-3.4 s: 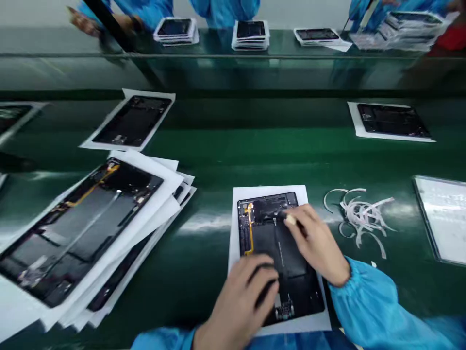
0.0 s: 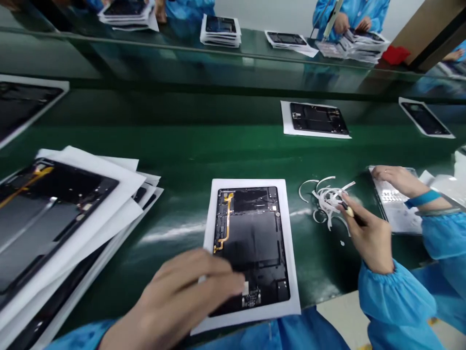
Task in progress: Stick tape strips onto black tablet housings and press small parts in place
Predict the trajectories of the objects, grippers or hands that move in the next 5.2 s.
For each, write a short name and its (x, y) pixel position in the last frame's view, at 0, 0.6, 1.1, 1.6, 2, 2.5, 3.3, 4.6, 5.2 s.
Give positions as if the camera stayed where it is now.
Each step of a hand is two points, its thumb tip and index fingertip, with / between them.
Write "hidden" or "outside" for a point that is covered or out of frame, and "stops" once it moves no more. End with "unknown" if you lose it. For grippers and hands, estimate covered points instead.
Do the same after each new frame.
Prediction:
black tweezers with cream tape band: (349, 211) (273, 217) (270, 215) (267, 216) (267, 216) (266, 217) (265, 218) (265, 217) (287, 237)
left hand: (226, 288)/(244, 289) (241, 223)/(241, 208) (261, 339)/(261, 288) (260, 328)/(261, 291) (264, 332)/(261, 292) (264, 327)/(261, 291) (264, 327)/(261, 293) (260, 295)/(262, 263) (250, 251)/(249, 233)
right hand: (344, 211)/(344, 197) (256, 225)/(256, 212) (256, 219)/(256, 217) (255, 218)/(254, 215) (255, 218)/(254, 214) (259, 217)/(253, 214) (261, 217)/(253, 215) (267, 215)/(255, 206) (280, 235)/(276, 233)

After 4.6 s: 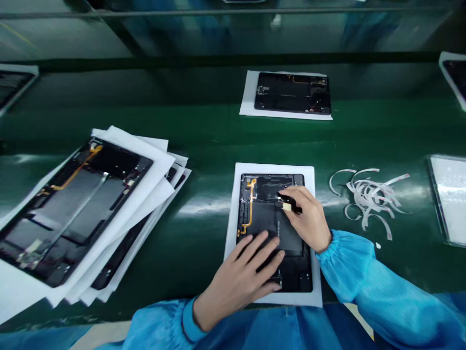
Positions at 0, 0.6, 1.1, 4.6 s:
black tweezers with cream tape band: (288, 207) (312, 231) (309, 230) (343, 197)
left hand: (280, 283)/(283, 252) (271, 239)/(271, 221) (269, 236)/(271, 225) (258, 281)/(256, 306)
right hand: (290, 205)/(278, 195) (305, 228)/(300, 225) (305, 229)/(299, 226) (326, 196)/(312, 199)

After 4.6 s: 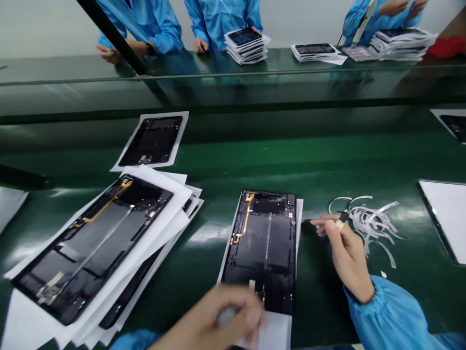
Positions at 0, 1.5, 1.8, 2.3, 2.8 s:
black tweezers with cream tape band: (339, 225) (325, 224) (319, 221) (318, 221) (321, 224)
left hand: (267, 312)/(266, 342) (281, 217)/(284, 221) stops
right hand: (325, 224)/(313, 227) (304, 219)/(303, 220) (298, 216)/(297, 218) (298, 217)/(296, 219) (302, 220)/(300, 221)

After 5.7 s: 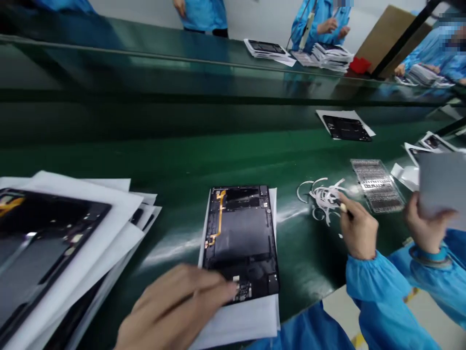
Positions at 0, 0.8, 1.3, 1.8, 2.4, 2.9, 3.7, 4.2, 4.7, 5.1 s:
black tweezers with cream tape band: (344, 208) (265, 218) (262, 218) (260, 220) (258, 221) (257, 220) (255, 222) (270, 210) (277, 212) (288, 223)
left hand: (207, 294)/(232, 289) (238, 281)/(240, 249) (248, 328)/(254, 286) (252, 330)/(255, 289) (261, 330)/(250, 273) (258, 317)/(253, 272) (260, 315)/(252, 271) (261, 261)/(249, 225) (243, 233)/(246, 209) (244, 208)/(238, 199)
right hand: (348, 206)/(342, 193) (249, 224)/(249, 221) (254, 220)/(247, 220) (255, 220)/(246, 220) (254, 221)/(244, 220) (260, 219)/(248, 220) (258, 221)/(246, 220) (262, 206)/(261, 195) (273, 212)/(266, 207) (285, 222)/(278, 217)

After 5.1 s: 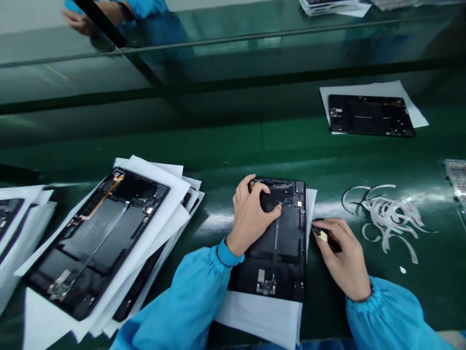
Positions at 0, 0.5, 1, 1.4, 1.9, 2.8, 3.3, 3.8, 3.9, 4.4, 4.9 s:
black tablet housing on white sheet: (271, 238) (272, 245) (261, 252) (258, 252) (261, 248) (261, 248) (261, 248) (261, 248) (261, 248) (261, 248) (268, 252)
black tweezers with cream tape band: (323, 236) (310, 241) (313, 233) (324, 231) (282, 224) (282, 222) (278, 219) (276, 219) (276, 219) (279, 218) (305, 240)
left hand: (274, 207)/(269, 197) (232, 227)/(241, 213) (231, 240)/(231, 216) (233, 235)/(234, 215) (270, 304)/(274, 272) (270, 310)/(273, 276) (273, 311)/(275, 277) (274, 313)/(274, 278) (273, 318)/(274, 276) (267, 245)/(271, 222) (214, 253)/(227, 240)
right hand: (319, 233)/(312, 225) (311, 240)/(301, 223) (299, 234)/(297, 210) (307, 227)/(310, 210) (280, 223)/(269, 214) (281, 220)/(272, 219) (281, 220)/(271, 216) (280, 220)/(270, 217) (279, 220)/(270, 217) (280, 215)/(271, 206) (300, 241)/(302, 230)

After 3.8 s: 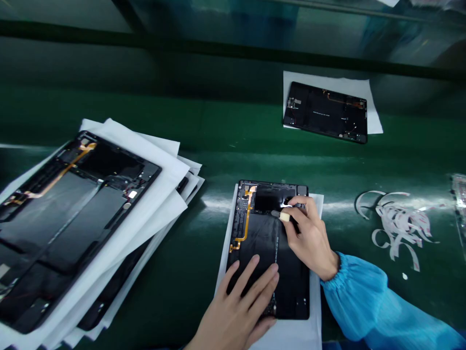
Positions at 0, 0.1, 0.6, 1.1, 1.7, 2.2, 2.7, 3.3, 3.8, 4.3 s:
black tablet housing on white sheet: (269, 247) (269, 247) (269, 247) (279, 254) (189, 97) (172, 69) (148, 73) stops
black tablet housing on white sheet: (326, 112) (326, 112) (326, 112) (326, 112) (326, 112) (326, 112) (313, 106) (275, 265) (278, 247) (278, 247)
black tweezers with cream tape band: (286, 217) (286, 217) (293, 218) (315, 243) (324, 236) (318, 235) (328, 229) (345, 232) (375, 225) (356, 231)
left hand: (276, 315)/(277, 279) (275, 321)/(277, 277) (275, 245)/(280, 220) (219, 253)/(229, 236) (159, 60)/(140, 54) (226, 76)/(220, 75) (265, 99)/(265, 103) unknown
right hand: (291, 219)/(279, 214) (290, 219)/(280, 215) (294, 214)/(286, 204) (310, 243)/(312, 231) (323, 234)/(318, 220) (316, 234)/(311, 226) (323, 226)/(312, 218) (329, 238)/(329, 249) (361, 222)/(339, 228) (330, 223)/(327, 227)

